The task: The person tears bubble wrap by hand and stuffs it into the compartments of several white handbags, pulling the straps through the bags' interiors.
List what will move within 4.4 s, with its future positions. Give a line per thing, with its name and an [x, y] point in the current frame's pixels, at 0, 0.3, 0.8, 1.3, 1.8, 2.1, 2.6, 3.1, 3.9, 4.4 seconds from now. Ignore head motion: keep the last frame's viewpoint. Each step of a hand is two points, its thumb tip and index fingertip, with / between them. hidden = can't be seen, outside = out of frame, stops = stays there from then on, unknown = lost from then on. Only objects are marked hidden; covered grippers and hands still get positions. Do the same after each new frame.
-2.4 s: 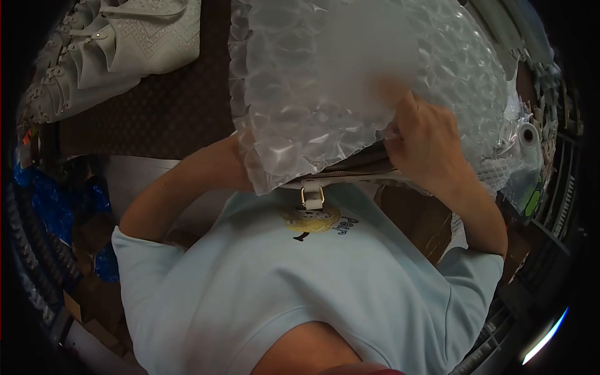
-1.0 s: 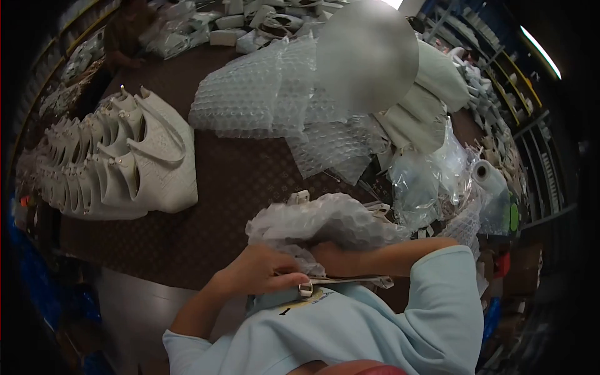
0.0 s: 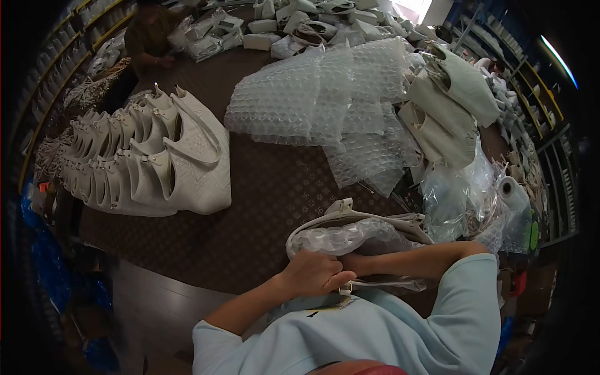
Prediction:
white handbag with gold buckles: [354, 246] [358, 249] [359, 252] [353, 254] [364, 259] [352, 274] [351, 270] [356, 270] [351, 250] [353, 224]
clear bubble wrap sheet: [352, 238] [350, 239] [351, 248] [343, 247] [351, 256] [343, 277] [343, 281] [354, 283] [359, 236] [359, 236]
left hand: [353, 277]/[329, 278] [350, 276]/[332, 278] [350, 271]/[331, 279] [306, 255]/[321, 262] [332, 255]/[333, 240] [321, 279]/[325, 271] [324, 275]/[327, 266] [336, 280]/[335, 277] [335, 271]/[324, 254] [352, 235]/[325, 229]
right hand: [323, 274]/[310, 263] [327, 275]/[314, 264] [332, 278]/[319, 267] [314, 278]/[302, 268] [347, 289]/[334, 278] [358, 282]/[352, 272] [362, 284]/[354, 275] [379, 277]/[371, 265] [389, 304]/[378, 297] [354, 283]/[345, 267]

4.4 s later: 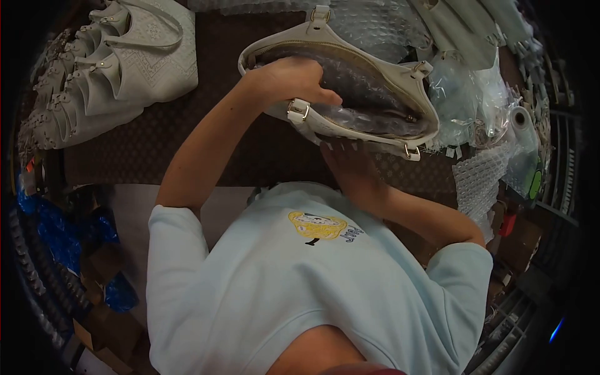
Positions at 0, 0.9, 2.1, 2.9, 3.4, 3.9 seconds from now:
white handbag with gold buckles: [339, 92] [341, 79] [333, 69] [338, 78] [331, 60] [336, 69]
left hand: [336, 103]/[301, 95] [313, 87]/[310, 73] [322, 95]/[314, 84] [315, 105]/[315, 96] [318, 86]/[311, 86] [305, 95]/[289, 96]
right hand: [340, 169]/[329, 147] [392, 93]/[398, 94] [344, 87]/[347, 88] [338, 99]/[339, 100] [395, 135]/[374, 78] [415, 60]/[398, 80]

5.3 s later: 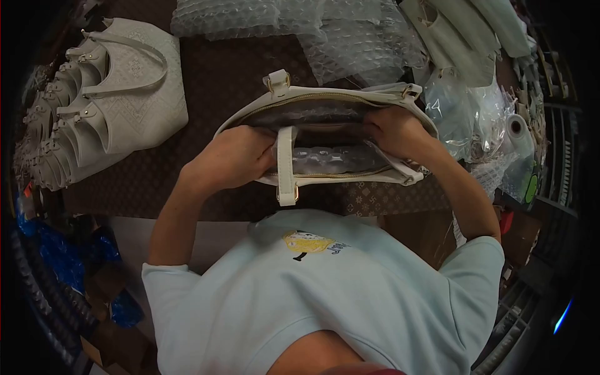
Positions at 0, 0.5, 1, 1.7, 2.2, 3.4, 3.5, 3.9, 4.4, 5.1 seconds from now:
white handbag with gold buckles: [328, 136] [323, 145] [323, 140] [334, 145] [363, 150] [333, 135] [331, 136] [331, 150] [335, 145] [359, 161]
left hand: [273, 155]/[266, 151] [304, 214]/[302, 163] [298, 191]/[296, 161] [297, 185]/[292, 160] [338, 142]/[334, 138] [343, 172]/[316, 162] [347, 170]/[320, 159] [337, 164]/[311, 172] [310, 147]/[304, 151] [291, 141]/[281, 88]
right hand: [367, 128]/[369, 127] [314, 161]/[312, 156] [354, 154]/[345, 151] [422, 87]/[399, 89] unknown

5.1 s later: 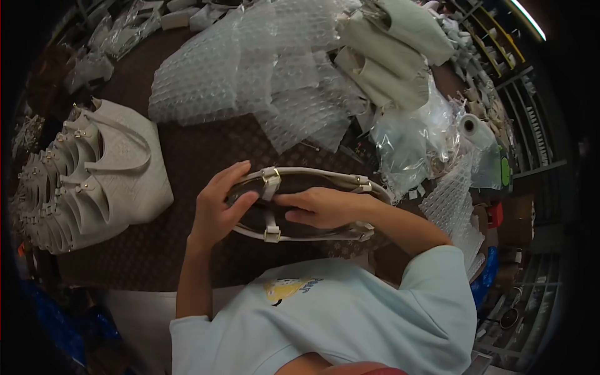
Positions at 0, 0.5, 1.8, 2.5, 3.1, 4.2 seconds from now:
white handbag with gold buckles: [307, 203] [316, 192] [442, 118] stops
white handbag with gold buckles: [131, 164] [131, 164] [129, 158] [242, 191] [262, 194] [285, 195]
left hand: [257, 201]/[244, 163] [265, 234]/[261, 204] [109, 181]/[84, 180] [220, 248]/[219, 234] [197, 194]/[196, 190] [214, 204]/[217, 191]
right hand: [291, 226]/[276, 203] [341, 232]/[342, 225] [463, 126]/[464, 126] [265, 206]/[253, 197] [281, 237]/[277, 228] [265, 208]/[269, 197]

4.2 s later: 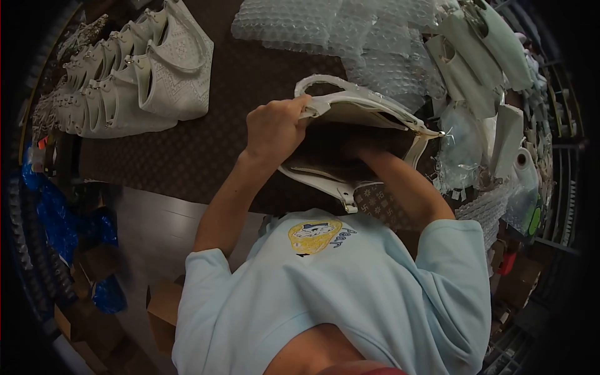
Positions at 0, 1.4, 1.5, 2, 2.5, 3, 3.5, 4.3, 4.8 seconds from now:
white handbag with gold buckles: [352, 141] [325, 113] [323, 107] [311, 116] [324, 117] [324, 108] [317, 107] stops
clear bubble wrap sheet: [291, 21] [291, 21] [291, 21] [291, 21] [291, 21] [291, 21] [303, 16] [295, 45] outside
left hand: [302, 111]/[310, 100] [275, 88]/[272, 75] [271, 80]/[263, 66] [291, 147]/[283, 120] [279, 139]/[282, 130] [263, 104]/[250, 70] [193, 70]/[202, 75] [256, 48]/[255, 47] outside
right hand: [329, 146]/[336, 138] [332, 144]/[335, 136] [335, 142]/[338, 134] [330, 133]/[328, 128] [371, 112]/[365, 108] [386, 40]/[382, 34] [307, 52]/[306, 35] [344, 13]/[348, 6] [299, 3]/outside

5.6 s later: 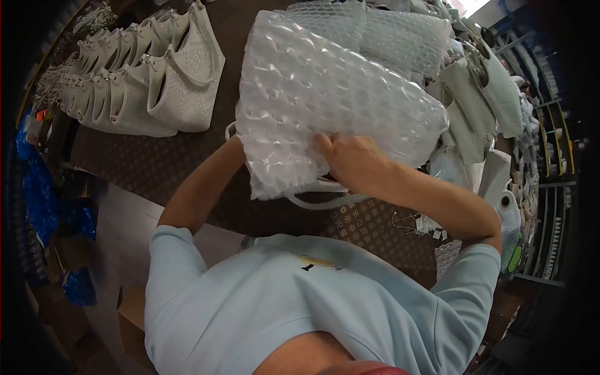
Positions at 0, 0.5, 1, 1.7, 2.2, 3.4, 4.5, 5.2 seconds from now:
white handbag with gold buckles: [323, 186] [316, 158] [316, 153] [316, 161] [320, 157] [318, 162] [318, 162] [310, 184]
clear bubble wrap sheet: [328, 103] [338, 146] [321, 144] [327, 150] [324, 155] [308, 143] [308, 143] hidden
clear bubble wrap sheet: [328, 23] [328, 23] [328, 23] [328, 23] [328, 23] [328, 23] [339, 2] [362, 126]
left hand: [297, 149]/[303, 132] [307, 165]/[300, 160] [274, 131]/[279, 122] [281, 134]/[289, 123] [283, 136]/[292, 126] [270, 97]/[260, 104] [324, 56]/[322, 34] [301, 150]/[308, 145]
right hand: [337, 158]/[325, 139] [299, 162]/[291, 156] [293, 174]/[293, 176] [285, 179]/[282, 181] [327, 186]/[329, 185] [340, 50]/[346, 31] [317, 53]/[318, 31] [366, 183]/[353, 148]

